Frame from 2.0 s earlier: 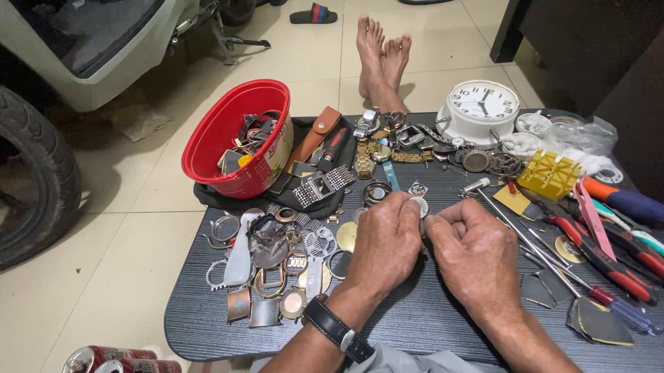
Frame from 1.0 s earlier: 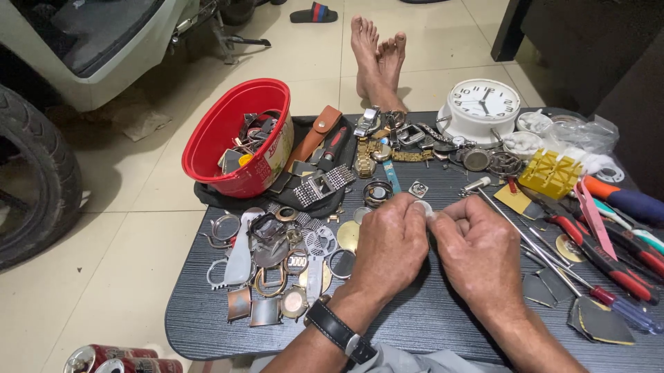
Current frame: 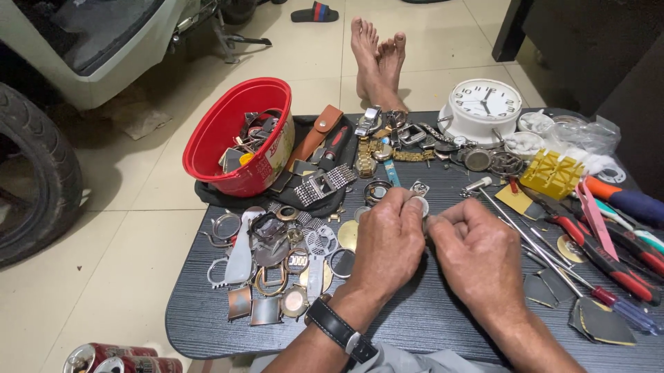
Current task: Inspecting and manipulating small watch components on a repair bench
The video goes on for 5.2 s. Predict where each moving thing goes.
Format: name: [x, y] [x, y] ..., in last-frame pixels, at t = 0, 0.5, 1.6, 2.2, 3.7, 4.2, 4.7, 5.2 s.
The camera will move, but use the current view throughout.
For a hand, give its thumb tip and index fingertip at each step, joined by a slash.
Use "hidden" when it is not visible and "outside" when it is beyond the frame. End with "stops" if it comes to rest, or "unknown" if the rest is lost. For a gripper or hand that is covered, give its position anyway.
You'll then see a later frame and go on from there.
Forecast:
left hand: [415, 204]/[420, 209] [418, 208]/[421, 212] [418, 211]/[430, 219] [421, 210]/[422, 220] [421, 207]/[433, 198] [376, 252]/[340, 218] [393, 261]/[356, 225] [401, 225]/[389, 208]
right hand: [438, 225]/[442, 240] [439, 222]/[444, 234] [439, 224]/[440, 229] [442, 221]/[446, 234] [433, 215]/[430, 212] [436, 215]/[434, 218] [437, 217]/[434, 226] [438, 221]/[433, 230]

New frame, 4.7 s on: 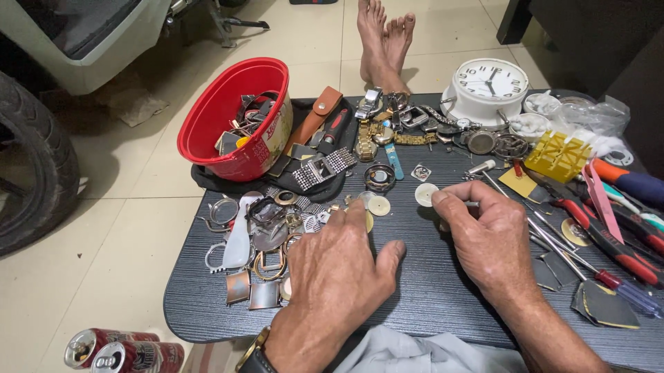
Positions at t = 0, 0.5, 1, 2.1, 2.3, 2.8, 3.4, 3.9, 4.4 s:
left hand: [394, 245]/[357, 208] [403, 207]/[391, 191] [417, 193]/[419, 190] [418, 193]/[425, 189] [419, 194]/[424, 189] [421, 193]/[425, 189] [431, 192]/[433, 186] [425, 186]/[432, 195] [425, 191]/[430, 192]
right hand: [440, 199]/[436, 209] [441, 204]/[436, 213] [457, 199]/[457, 179] [455, 205]/[451, 204] [453, 208]/[448, 211] [450, 212]/[445, 211] [447, 202]/[437, 204] [450, 203]/[446, 200] [452, 205]/[454, 212]

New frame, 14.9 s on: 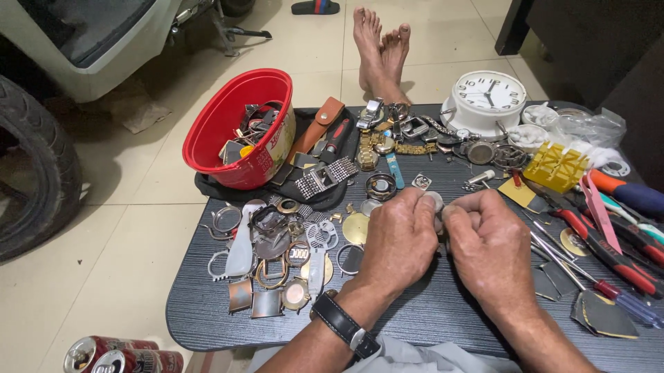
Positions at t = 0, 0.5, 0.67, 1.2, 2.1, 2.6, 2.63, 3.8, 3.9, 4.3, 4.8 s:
left hand: [428, 202]/[432, 208] [431, 206]/[429, 222] [428, 203]/[432, 209] [427, 201]/[436, 207] [432, 204]/[435, 205] [430, 201]/[433, 216] [431, 202]/[432, 218] [431, 204]/[429, 200] [428, 202]/[433, 201] [430, 206]/[434, 207] [424, 202]/[430, 200]

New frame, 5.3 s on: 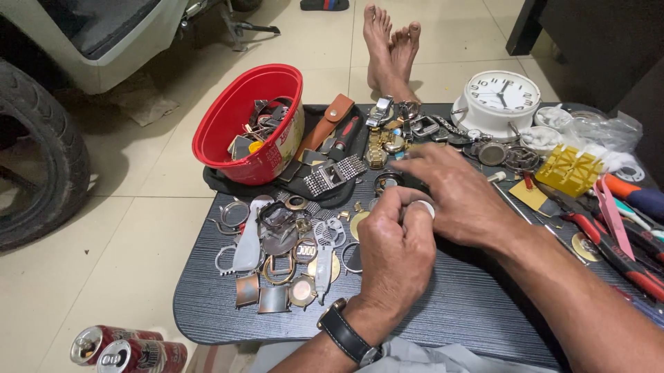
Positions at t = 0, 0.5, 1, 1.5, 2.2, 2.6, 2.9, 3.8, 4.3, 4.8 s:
small white round watch dial: [422, 209] [415, 205] [424, 215] [435, 242] [438, 240] [434, 235] [435, 234] [409, 188] [419, 197] [421, 200]
dark round watch case: [387, 183] [381, 178] [389, 179] [393, 168] [391, 169] [377, 129] [370, 125] [369, 138] stops
left hand: [416, 210]/[428, 209] [410, 206]/[421, 202] [417, 218]/[429, 222] [443, 242]/[450, 245] [445, 241]/[450, 245] [442, 236]/[443, 240] [444, 234]/[446, 241] [403, 191]/[410, 180] [413, 197]/[419, 186] [414, 204]/[420, 188]
right hand: [420, 209]/[393, 167] [390, 205]/[381, 183] [383, 193]/[398, 196] [394, 175]/[394, 169] [392, 180]/[392, 173] [377, 145]/[377, 135] [374, 134]/[373, 108] [431, 203]/[429, 199] [440, 211]/[435, 207] [444, 193]/[433, 169]

